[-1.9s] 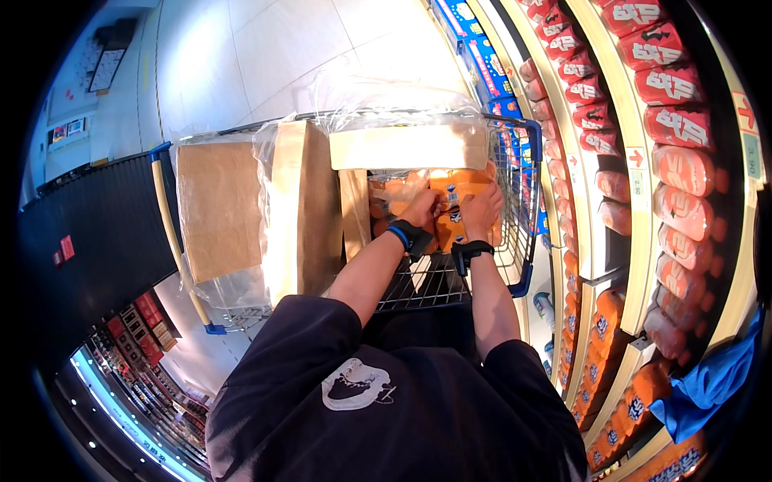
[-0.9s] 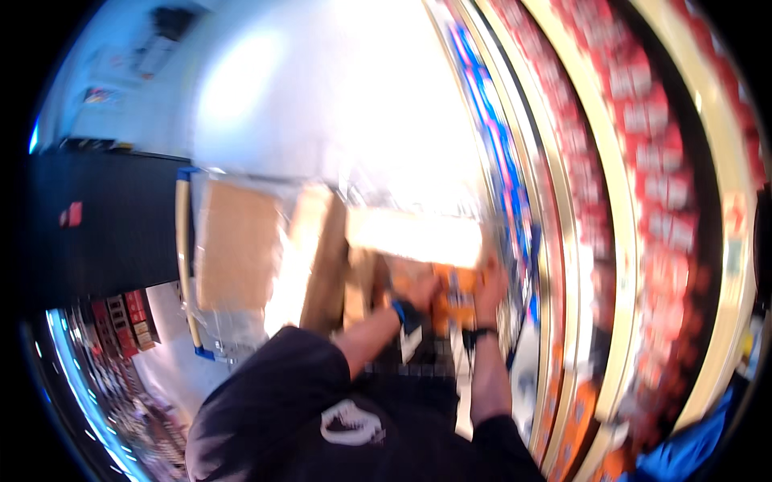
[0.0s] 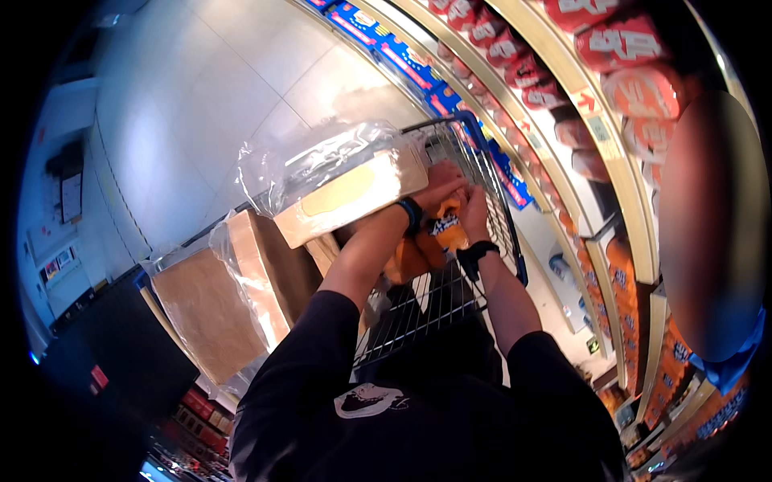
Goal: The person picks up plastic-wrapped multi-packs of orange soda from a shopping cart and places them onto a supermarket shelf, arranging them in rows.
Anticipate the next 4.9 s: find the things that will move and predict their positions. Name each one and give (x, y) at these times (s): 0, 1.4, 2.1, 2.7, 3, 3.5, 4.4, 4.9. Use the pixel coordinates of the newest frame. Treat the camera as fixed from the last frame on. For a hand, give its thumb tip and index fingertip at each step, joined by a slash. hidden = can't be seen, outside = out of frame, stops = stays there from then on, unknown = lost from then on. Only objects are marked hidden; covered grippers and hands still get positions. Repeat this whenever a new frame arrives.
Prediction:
orange soda multi-pack: (448, 223) (446, 230) (441, 216) (439, 230) (441, 228) (438, 239) (440, 237) (433, 239)
left hand: (460, 192)/(464, 187) (458, 156)/(455, 158) (430, 221)/(423, 209) (418, 226)/(416, 219) (413, 212)/(412, 210) (402, 231)/(401, 233) (406, 230)/(399, 225) (432, 229)/(430, 233)
right hand: (460, 193)/(466, 194) (470, 217)/(473, 216) (444, 204)/(464, 188) (446, 196)/(464, 187) (447, 194)/(466, 186) (444, 212)/(463, 200) (442, 196)/(468, 187) (447, 188)/(459, 189)

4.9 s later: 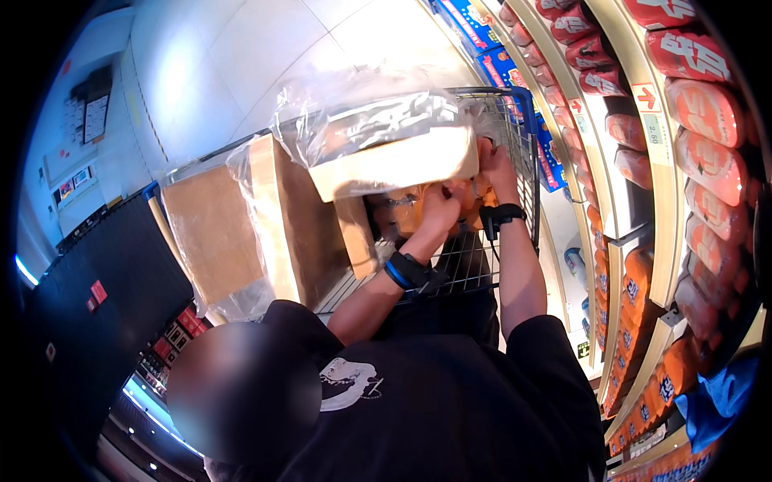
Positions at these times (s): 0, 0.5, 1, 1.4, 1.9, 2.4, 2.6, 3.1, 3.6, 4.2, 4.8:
orange soda multi-pack: (458, 196) (438, 185) (437, 192) (445, 190) (446, 192) (458, 189) (459, 188) (450, 176) (475, 297) (466, 431) (487, 415)
left hand: (459, 185)/(457, 189) (434, 201)/(432, 207) (441, 213)/(437, 215) (451, 212)/(447, 215) (427, 195)/(425, 200) (438, 184)/(433, 188) (439, 180)/(433, 184) (445, 186)/(435, 193) (452, 356)/(433, 358) (469, 429)/(479, 429) (502, 420)/(511, 398)
right hand: (483, 148)/(495, 154) (474, 161)/(483, 159) (468, 159)/(476, 150) (481, 154)/(485, 149) (486, 171)/(490, 165) (488, 168)/(486, 153) (486, 159)/(485, 154) (483, 164)/(486, 170) (555, 273)/(518, 238) (466, 442)/(493, 425) (488, 426)/(497, 411)

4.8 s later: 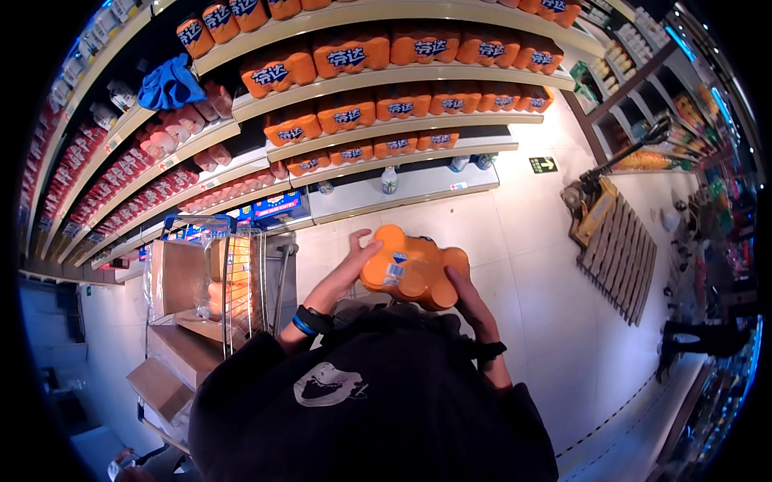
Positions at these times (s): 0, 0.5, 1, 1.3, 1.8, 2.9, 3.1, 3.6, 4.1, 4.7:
orange soda multi-pack: (414, 268) (464, 207) (487, 179) (478, 164) (482, 144) hidden hidden hidden (476, 138) (476, 138)
left hand: (378, 241)/(371, 234) (452, 185)/(438, 187) (475, 159)/(474, 167) (470, 159)/(468, 155) (471, 136)/(467, 135) (457, 141)/(454, 140) (462, 144)/(459, 142) (460, 151)/(457, 155) (408, 189)/(414, 190) (277, 305)/(273, 295)
right hand: (449, 267)/(446, 255) (496, 199)/(484, 199) (510, 167)/(504, 172) (497, 156)/(499, 157) (496, 134)/(497, 132) (478, 136)/(479, 132) (475, 140)/(476, 135) (484, 145)/(487, 145) (459, 162)/(455, 153) (339, 195)/(335, 174)

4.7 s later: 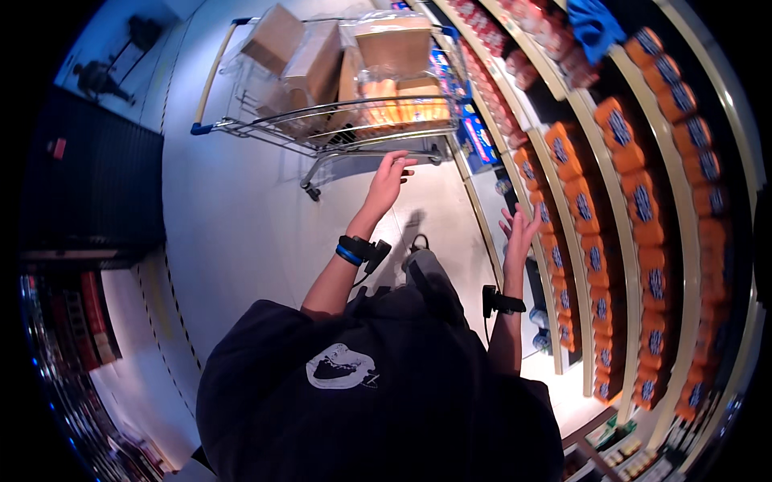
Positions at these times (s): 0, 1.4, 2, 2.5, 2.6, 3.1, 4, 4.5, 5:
orange soda multi-pack: (420, 108) (417, 122) (417, 133) (418, 126) (419, 125) (421, 152) (423, 135) (428, 84) (442, 67)
left hand: (400, 159)/(408, 154) (421, 124)/(419, 122) (422, 128)/(417, 135) (424, 138)/(431, 142) (422, 144)/(428, 148) (413, 155)/(418, 154) (409, 152)/(412, 126) (401, 96)/(418, 69) (405, 58)/(448, 43)
right hand: (520, 215)/(536, 206) (426, 120)/(433, 119) (433, 126)/(436, 130) (448, 100)/(445, 104) (458, 95)/(450, 99) (431, 145)/(434, 144) (431, 142)/(425, 127) (439, 109)/(441, 76) (423, 116)/(468, 88)

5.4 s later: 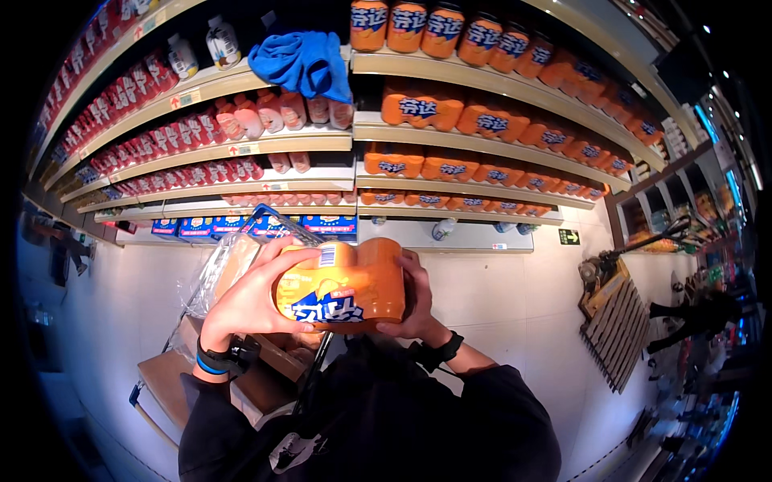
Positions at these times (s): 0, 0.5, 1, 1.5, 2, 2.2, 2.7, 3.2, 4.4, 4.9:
orange soda multi-pack: (340, 286) (487, 253) (594, 220) (649, 187) (672, 165) (674, 158) (671, 150) (664, 145) (653, 136) (657, 138)
left hand: (309, 332)/(316, 256) (437, 258)/(425, 195) (565, 195)/(553, 176) (625, 164)/(615, 156) (666, 179)/(656, 142) (672, 168)/(656, 139) (671, 147)/(649, 145) (664, 144)/(661, 133) (648, 132)/(646, 124) (648, 133)/(645, 124)
right hand: (375, 327)/(394, 256) (523, 280)/(525, 238) (594, 252)/(612, 226) (640, 234)/(660, 201) (669, 208)/(667, 190) (677, 189)/(669, 172) (677, 152)/(664, 141) (662, 146)/(658, 131) (656, 148)/(658, 131) (665, 152)/(657, 137)

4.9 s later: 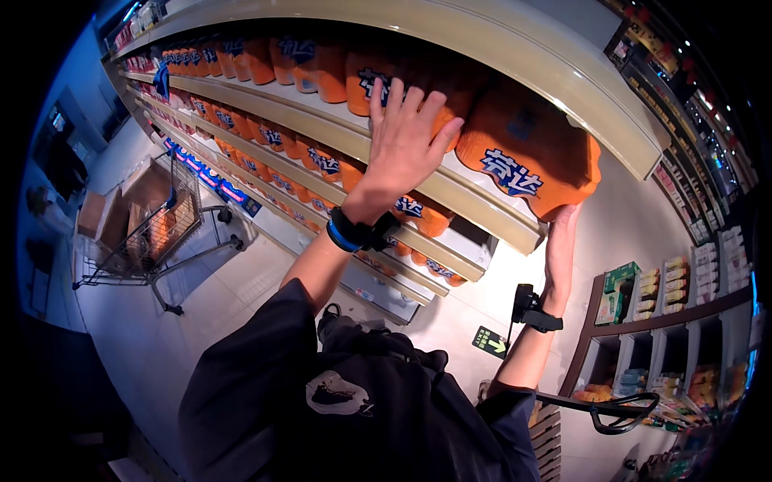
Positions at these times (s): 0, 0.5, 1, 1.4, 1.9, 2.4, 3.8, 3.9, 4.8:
left hand: (454, 125)/(439, 100) (323, 188)/(326, 154) (229, 173)/(262, 180) (188, 182)/(206, 183) (163, 169)/(169, 170) (149, 201)/(153, 205) (167, 233)/(166, 233) (166, 236)/(165, 236) (165, 248)/(164, 248)
right hand: (566, 207)/(575, 179) (493, 279)/(515, 264) (324, 195)/(344, 176) (254, 173)/(273, 148) (197, 133)/(209, 127) (162, 176)/(165, 176) (165, 221)/(172, 222) (166, 224)/(174, 224) (179, 238)/(190, 237)

